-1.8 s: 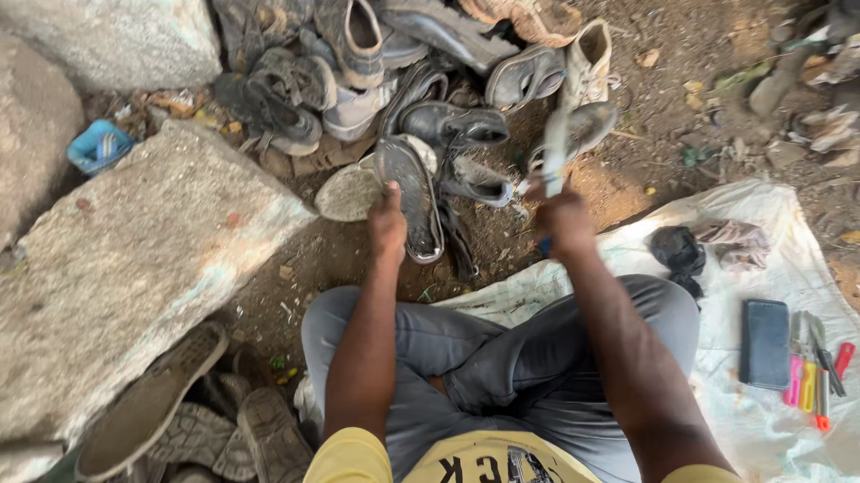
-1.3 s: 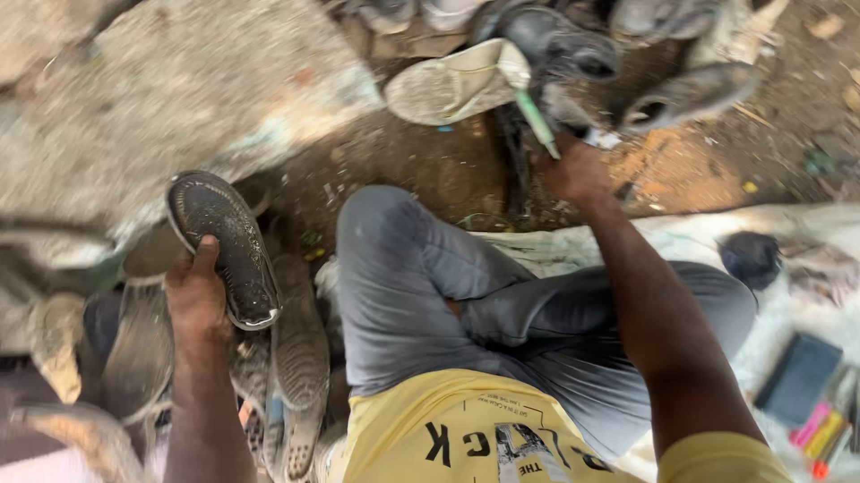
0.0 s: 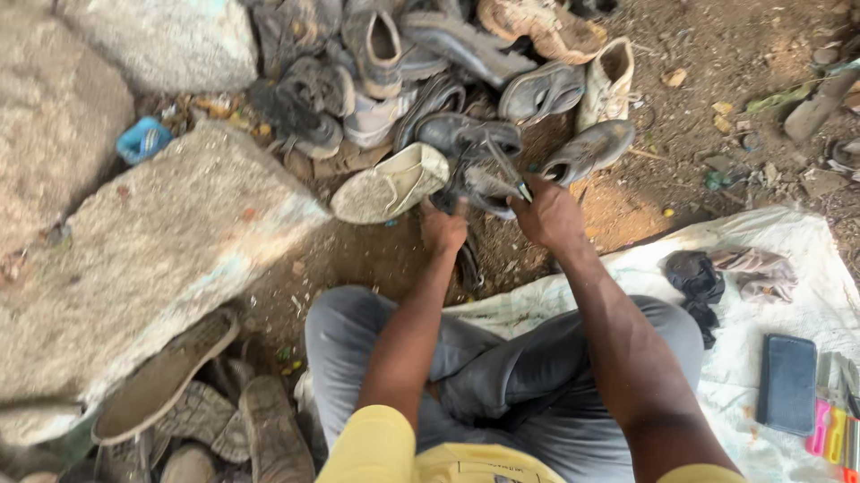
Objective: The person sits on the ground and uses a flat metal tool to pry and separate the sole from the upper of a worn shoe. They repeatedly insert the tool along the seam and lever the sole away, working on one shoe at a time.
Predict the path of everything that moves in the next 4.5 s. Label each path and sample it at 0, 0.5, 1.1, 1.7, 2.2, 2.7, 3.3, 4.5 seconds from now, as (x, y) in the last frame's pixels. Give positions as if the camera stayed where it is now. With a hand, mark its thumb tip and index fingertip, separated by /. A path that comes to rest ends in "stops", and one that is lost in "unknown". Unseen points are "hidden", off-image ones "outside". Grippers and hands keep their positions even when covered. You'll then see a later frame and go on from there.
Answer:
knife with flat metal blade: (507, 168) (522, 160) (426, 219) (544, 48) (470, 167) (479, 176) (490, 189) (465, 214)
black leather shoe (upper): (468, 136) (422, 145) (333, 168) (347, 169) (374, 174) (410, 189) (444, 209) (429, 181)
off-white canvas shoe: (390, 185) (390, 185) (403, 222) (451, 77) (411, 15) stops
grey shoe with bluish heel: (489, 189) (489, 189) (489, 189) (489, 189) (455, 179) hidden hidden hidden
floppy black shoe upper: (464, 244) (472, 186) (333, 219) hidden hidden hidden (359, 222) (359, 222)
left hand: (456, 199)/(416, 195) (398, 125)/(402, 111) (322, 214)/(315, 206) (346, 186)/(341, 177) (364, 186)/(361, 177) (386, 191)/(384, 182) (442, 229)/(435, 184) (439, 193)/(413, 168)
right hand: (512, 199)/(524, 181) (522, 192)/(533, 184) (441, 244)/(456, 234) (505, 103)/(511, 105) (482, 199)/(491, 192) unknown

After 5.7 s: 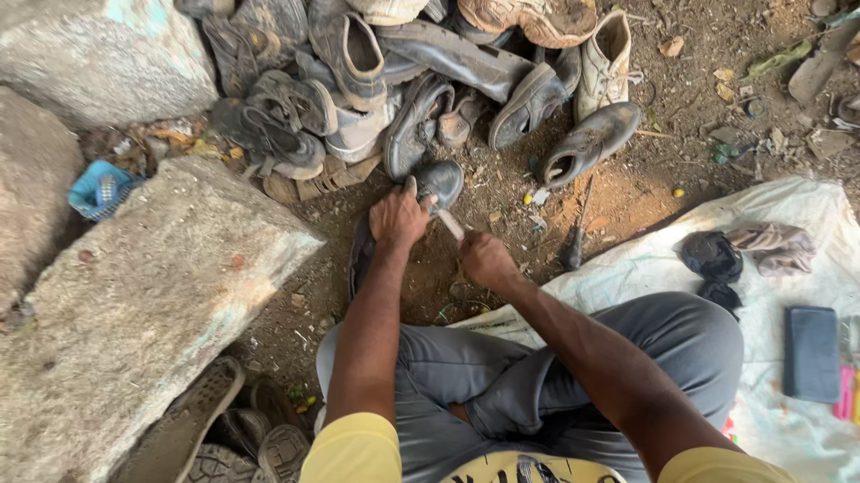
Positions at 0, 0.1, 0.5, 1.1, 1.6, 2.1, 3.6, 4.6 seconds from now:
knife with flat metal blade: (451, 225) (447, 230) (441, 229) (442, 239) (451, 244) (446, 266) (461, 267) (492, 260)
black leather shoe (upper): (427, 190) (427, 192) (427, 189) (430, 187) (431, 187) (429, 185) (430, 192) (445, 189)
left hand: (430, 199)/(408, 178) (428, 199)/(407, 179) (432, 197)/(409, 175) (436, 192)/(410, 194) (434, 197)/(413, 204) (434, 191)/(412, 196) (434, 253)/(426, 242) (482, 228)/(475, 221)
right hand: (466, 241)/(467, 251) (463, 249)/(465, 257) (447, 246)/(449, 241) (456, 255)/(459, 255) (457, 261)/(461, 240) (453, 282)/(460, 260) (476, 279)/(482, 280) (509, 274)/(510, 275)

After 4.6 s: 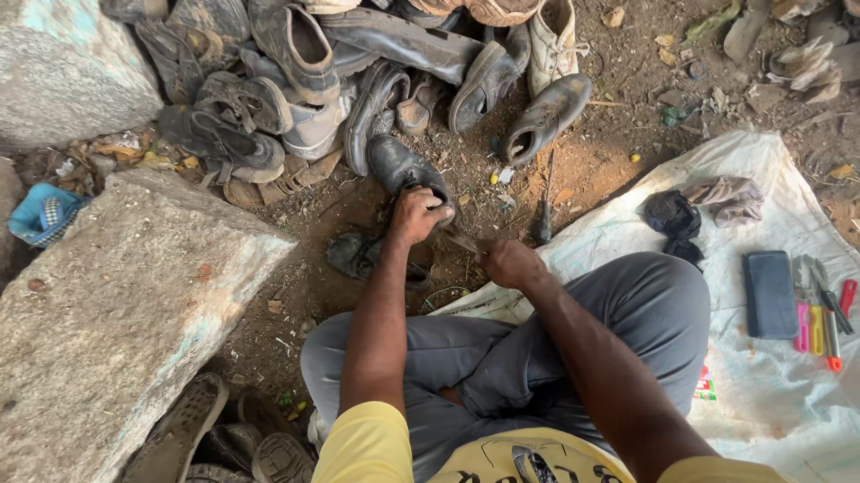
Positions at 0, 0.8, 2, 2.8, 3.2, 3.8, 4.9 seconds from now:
knife with flat metal blade: (464, 241) (462, 218) (456, 233) (445, 252) (447, 239) (474, 217) (450, 251)
black leather shoe (upper): (407, 176) (402, 177) (410, 170) (407, 174) (407, 177) (397, 216) (398, 216)
left hand: (450, 211)/(442, 205) (440, 201)/(428, 206) (446, 193)/(435, 197) (446, 193)/(437, 198) (428, 220)/(428, 217) (453, 203)/(443, 206) (436, 187)/(427, 188)
right hand: (483, 253)/(484, 254) (467, 229)/(468, 216) (460, 246)/(461, 231) (446, 263)/(452, 249) (451, 255)/(456, 244) (484, 230)/(481, 223) (471, 267)/(474, 266)

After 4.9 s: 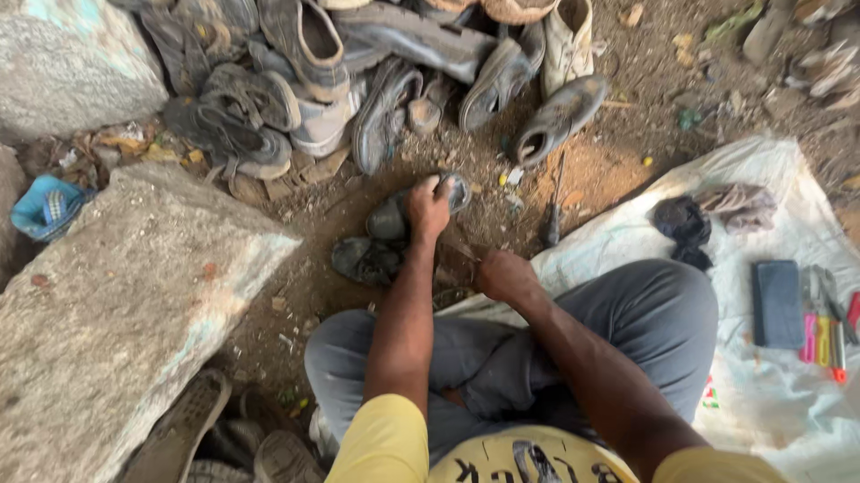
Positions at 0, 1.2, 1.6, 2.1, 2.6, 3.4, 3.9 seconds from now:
knife with flat metal blade: (461, 247) (446, 218) (444, 232) (439, 249) (447, 230) (443, 244) (451, 276)
black leather shoe (upper): (410, 209) (418, 201) (419, 201) (420, 199) (417, 189) (408, 183) (398, 174)
left hand: (449, 181)/(440, 182) (430, 187)/(418, 186) (430, 185)/(419, 184) (424, 179)/(419, 178) (438, 206)/(410, 178) (415, 181)/(393, 172) (411, 176)/(390, 173)
right hand: (482, 263)/(485, 262) (458, 227)/(463, 232) (453, 242)/(460, 214) (453, 268)/(459, 259) (454, 240)/(460, 244) (446, 256)/(450, 242) (469, 288)/(486, 284)

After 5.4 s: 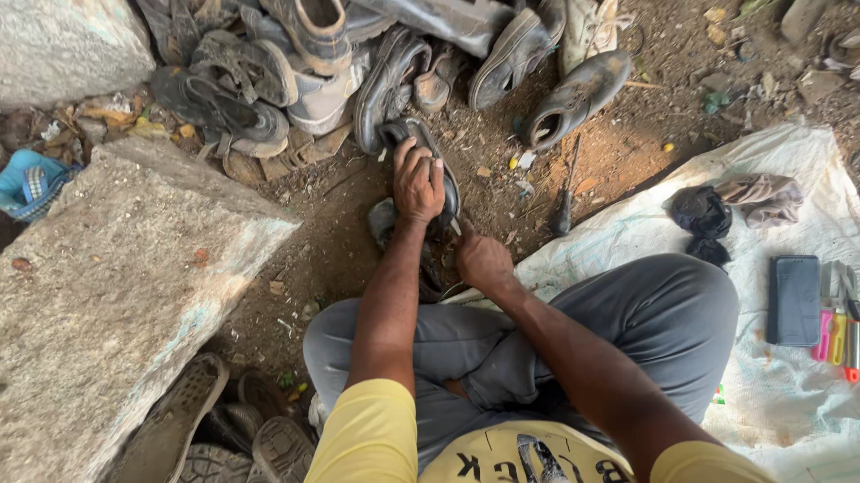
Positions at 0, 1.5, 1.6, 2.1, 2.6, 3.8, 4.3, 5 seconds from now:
knife with flat metal blade: (457, 228) (435, 221) (436, 226) (429, 208) (429, 228) (426, 220) (422, 230) (459, 220)
black leather shoe (upper): (418, 168) (400, 183) (393, 179) (396, 177) (407, 175) (409, 179) (386, 172) (352, 187)
worn grey-brown sole: (446, 192) (445, 225) stops
floppy black shoe upper: (392, 235) (392, 235) (392, 235) (392, 235) (392, 235) (392, 235) (392, 235) (396, 305)
left hand: (436, 159)/(432, 161) (399, 212)/(385, 188) (404, 210)/(369, 189) (396, 208)/(375, 195) (395, 200)/(383, 189) (403, 200)/(388, 187) (391, 188)/(375, 182) (359, 231)/(341, 224)
right hand: (461, 236)/(465, 238) (440, 252)/(451, 232) (441, 251)/(450, 234) (440, 225)/(441, 205) (440, 253)/(437, 219) (424, 231)/(427, 204) (413, 244)/(421, 219) (456, 253)/(466, 210)

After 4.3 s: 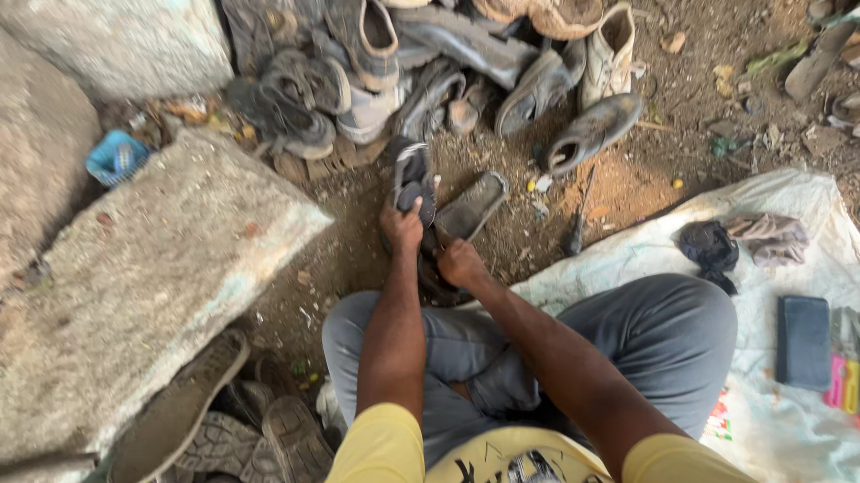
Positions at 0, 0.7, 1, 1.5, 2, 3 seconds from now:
knife with flat metal blade: (441, 237) (476, 223) (423, 228) (453, 218) (477, 211) (495, 163)
black leather shoe (upper): (413, 181) (383, 188) (425, 197) (663, 71) hidden hidden
worn grey-brown sole: (472, 208) (472, 208) (472, 208) (462, 207) (450, 188) (453, 176)
floppy black shoe upper: (433, 275) (417, 262) (441, 271) (638, 148) hidden hidden
left hand: (416, 196)/(402, 190) (385, 227)/(370, 220) (426, 233)/(404, 221) (461, 240)/(428, 203) (449, 232)/(416, 191) (453, 216)/(424, 186)
right hand: (432, 249)/(441, 227) (472, 252)/(483, 215) (441, 275)/(445, 219) (661, 121)/(693, 100) (491, 222)/(489, 220) (473, 197)/(488, 180)

